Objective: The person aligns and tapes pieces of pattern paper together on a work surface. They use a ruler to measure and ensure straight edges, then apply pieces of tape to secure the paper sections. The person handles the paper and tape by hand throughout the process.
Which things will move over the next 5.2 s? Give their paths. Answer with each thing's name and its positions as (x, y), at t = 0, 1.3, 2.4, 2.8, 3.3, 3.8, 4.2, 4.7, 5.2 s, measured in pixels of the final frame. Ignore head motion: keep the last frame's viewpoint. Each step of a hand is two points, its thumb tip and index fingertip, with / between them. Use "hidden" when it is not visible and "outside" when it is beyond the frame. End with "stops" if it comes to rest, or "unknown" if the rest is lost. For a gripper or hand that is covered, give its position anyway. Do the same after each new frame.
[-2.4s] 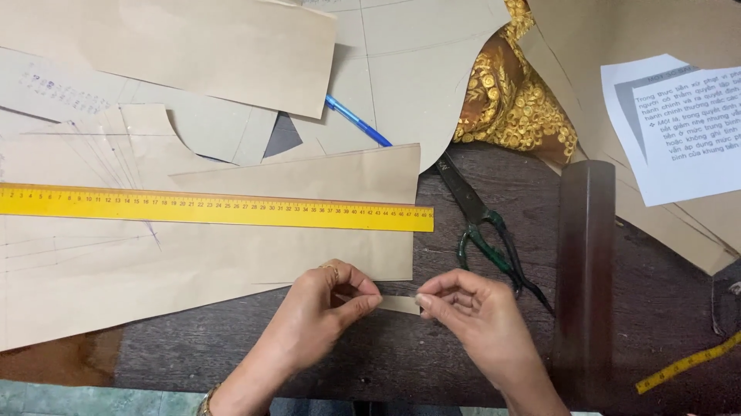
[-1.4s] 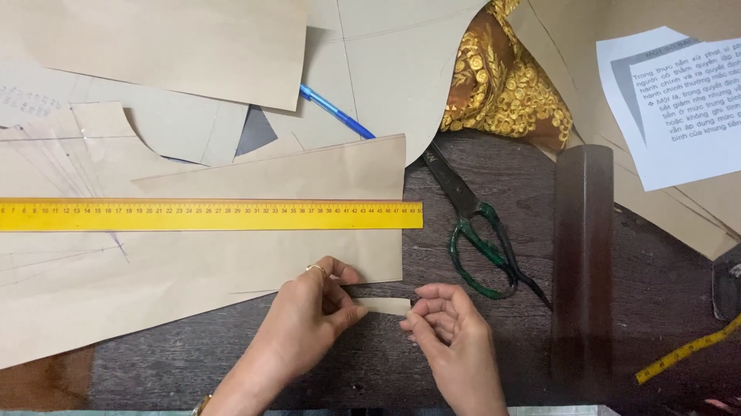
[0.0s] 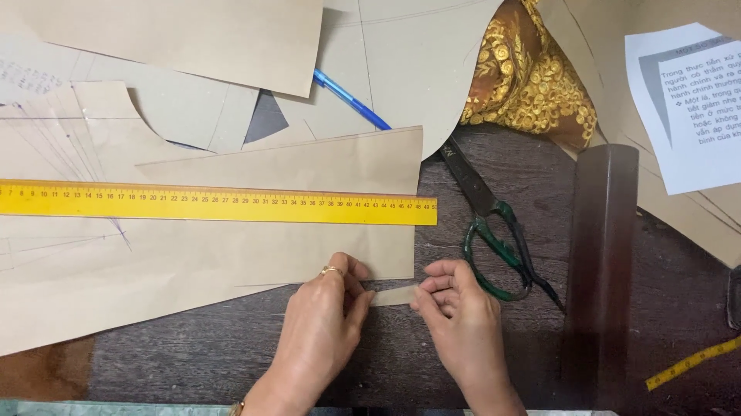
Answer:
narrow tapered strip of brown pattern paper: (389, 297) (389, 297) (394, 317) (396, 316) (409, 314) (408, 314) (399, 314) (373, 313) (369, 352)
left hand: (367, 295)/(363, 283) (370, 294)/(360, 285) (382, 307)/(349, 301) (387, 316)/(371, 288) (409, 311)/(403, 289) (401, 309)/(399, 299) (391, 351)/(414, 318) (352, 312)/(339, 299) (368, 334)/(374, 319)
right hand: (417, 290)/(427, 276) (412, 288)/(424, 283) (419, 310)/(430, 306) (417, 314)/(428, 313) (422, 317)/(430, 318) (423, 308)/(438, 304) (438, 303)/(452, 302) (411, 307)/(411, 324) (404, 350)/(404, 357)

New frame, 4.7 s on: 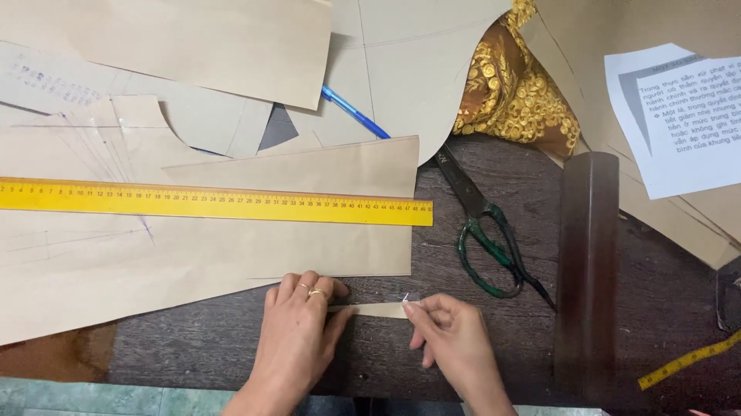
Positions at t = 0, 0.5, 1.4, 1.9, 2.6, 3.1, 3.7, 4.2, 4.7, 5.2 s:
narrow tapered strip of brown pattern paper: (373, 310) (368, 341) (373, 293) (373, 287) stops
left hand: (353, 309)/(341, 297) (367, 322)/(372, 310) (351, 292)/(335, 294) (341, 281)/(334, 285) (343, 283)/(333, 286) (342, 282)/(331, 288) stops
right hand: (408, 305)/(408, 321) (401, 343)/(401, 349) (408, 295)/(406, 302) (410, 293)/(406, 295) stops

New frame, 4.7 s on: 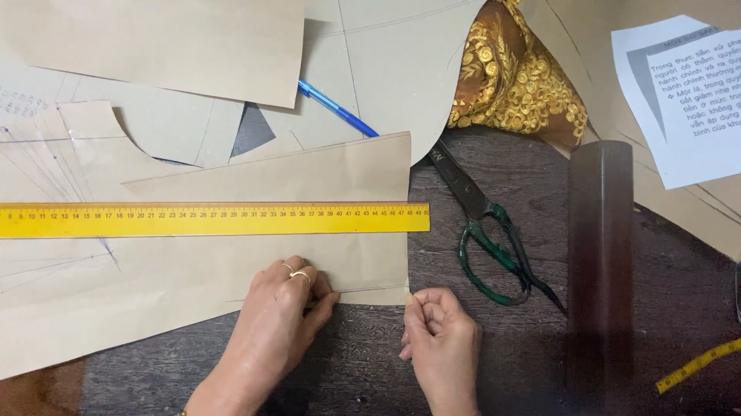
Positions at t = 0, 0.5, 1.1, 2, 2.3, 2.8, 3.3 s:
left hand: (333, 295)/(320, 304) (332, 294)/(318, 306) (331, 296)/(318, 305) (329, 302)/(344, 289) (363, 322)/(391, 285) (341, 329)/(370, 286) (331, 334)/(356, 287)
right hand: (409, 302)/(409, 308) (409, 303)/(409, 307) (409, 304)/(410, 309) (410, 304)/(416, 309) (412, 301)/(421, 304) (416, 299)/(428, 297) (404, 338)/(381, 280)

